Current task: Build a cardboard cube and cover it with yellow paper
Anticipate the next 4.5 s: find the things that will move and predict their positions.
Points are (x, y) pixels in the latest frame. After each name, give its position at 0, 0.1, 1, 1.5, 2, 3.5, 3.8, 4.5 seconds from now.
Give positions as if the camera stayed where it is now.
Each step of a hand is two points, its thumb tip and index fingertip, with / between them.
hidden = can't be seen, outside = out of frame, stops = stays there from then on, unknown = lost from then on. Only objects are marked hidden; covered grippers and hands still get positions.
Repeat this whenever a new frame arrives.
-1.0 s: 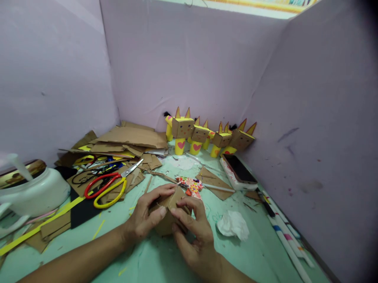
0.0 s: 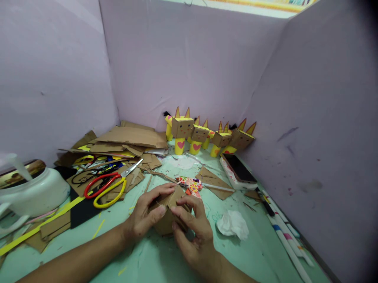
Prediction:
brown cardboard cube: (169, 209) (169, 209) (170, 209) (170, 209) (171, 205) (178, 207) (176, 197) (188, 194)
left hand: (165, 208)/(174, 191) (165, 209)/(174, 191) (166, 209)/(177, 189) (166, 209)/(176, 190) (163, 222)/(178, 195) (173, 225)/(171, 183) (170, 210)/(168, 184) (165, 217)/(172, 210)
right hand: (180, 221)/(171, 211) (180, 222)/(171, 211) (181, 221)/(173, 210) (181, 222)/(173, 210) (192, 203)/(189, 183) (180, 230)/(193, 180) (179, 227)/(199, 175) (186, 211)/(196, 173)

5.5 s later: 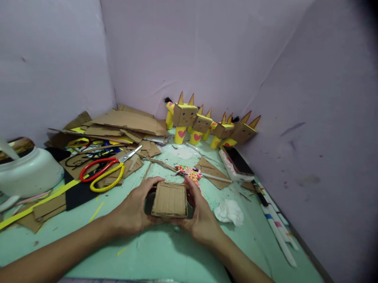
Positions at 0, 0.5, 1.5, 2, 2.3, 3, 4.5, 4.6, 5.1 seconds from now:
brown cardboard cube: (170, 200) (172, 198) (171, 200) (162, 184) (164, 183) (169, 186) (170, 188) (170, 187) (166, 190)
left hand: (166, 220)/(165, 182) (165, 208)/(162, 167) (170, 219)/(171, 179) (160, 202)/(158, 163) (164, 199)/(159, 163) (164, 197)/(148, 161) (162, 210)/(160, 163) (165, 209)/(160, 162) (163, 205)/(168, 167)
right hand: (169, 224)/(183, 176) (181, 231)/(194, 170) (171, 221)/(182, 179) (211, 184)/(203, 183) (212, 183)/(205, 191) (181, 201)/(175, 196) (179, 213)/(181, 220) (177, 205)/(179, 205) (178, 198)/(176, 199)

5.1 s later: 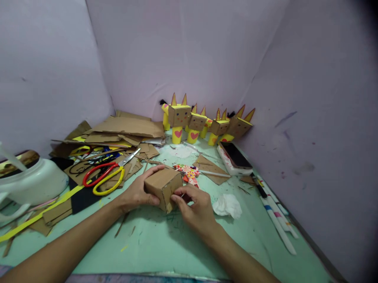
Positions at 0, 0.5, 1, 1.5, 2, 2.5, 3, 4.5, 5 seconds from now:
brown cardboard cube: (164, 189) (159, 182) (156, 177) (162, 184) (159, 189) (167, 188) (167, 191) (164, 190) (171, 192)
left hand: (160, 202)/(164, 167) (156, 193)/(159, 163) (154, 189)/(152, 158) (156, 203)/(157, 160) (150, 197)/(157, 162) (156, 205)/(161, 166) (167, 211)/(165, 167) (170, 196)/(162, 170) (176, 205)/(164, 172)
right hand: (175, 196)/(174, 197) (179, 211)/(184, 216) (178, 192)/(178, 192) (182, 199)/(168, 186) (180, 200)/(179, 189) (190, 212)/(179, 170) (165, 224)/(188, 168) (194, 186)/(201, 198) (178, 201)/(177, 189)

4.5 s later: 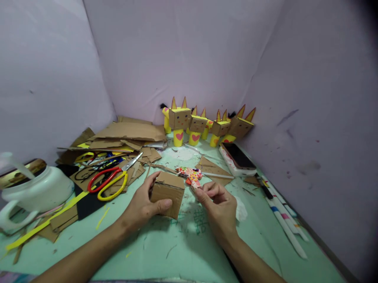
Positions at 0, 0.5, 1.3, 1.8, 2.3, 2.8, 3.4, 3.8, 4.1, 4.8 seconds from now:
brown cardboard cube: (167, 194) (174, 195) (146, 172) (146, 175) (157, 179) (163, 180) stops
colorful patterned hot glue gun: (190, 175) (190, 175) (190, 175) (190, 176) (211, 162) (195, 188) stops
left hand: (173, 200)/(165, 173) (179, 209)/(166, 176) (155, 177)/(136, 157) (151, 176)/(139, 161) (159, 180)/(150, 165) (168, 184)/(149, 166) stops
right hand: (197, 189)/(205, 201) (181, 205)/(180, 192) (210, 175)/(212, 170) (191, 186)/(195, 189) (206, 178)/(206, 184) (195, 202)/(190, 193) (196, 202)/(191, 199) (194, 202)/(191, 203) (195, 202)/(192, 204) (194, 203)/(192, 207)

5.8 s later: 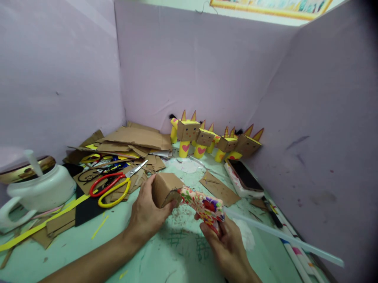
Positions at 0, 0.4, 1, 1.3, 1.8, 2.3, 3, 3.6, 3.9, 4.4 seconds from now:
brown cardboard cube: (167, 190) (164, 189) (167, 203) (178, 213) (173, 216) (170, 215) (170, 222) (176, 222) stops
colorful patterned hot glue gun: (203, 205) (207, 194) (186, 186) stops
left hand: (172, 198)/(154, 174) (168, 194)/(151, 174) (170, 213)/(161, 185) (180, 232)/(172, 196) (154, 235)/(161, 219) (161, 241)/(170, 191) (158, 234)/(185, 223) (171, 239)/(182, 197) (171, 241)/(185, 201) (167, 243)/(182, 202)
right hand: (201, 220)/(197, 216) (205, 210)/(201, 204) (190, 193)/(189, 193) (196, 222)/(194, 208) (185, 229)/(179, 222) (181, 234)/(167, 224) (183, 226)/(183, 193) (185, 245)/(190, 195) (188, 245)/(184, 218) (186, 247)/(181, 222)

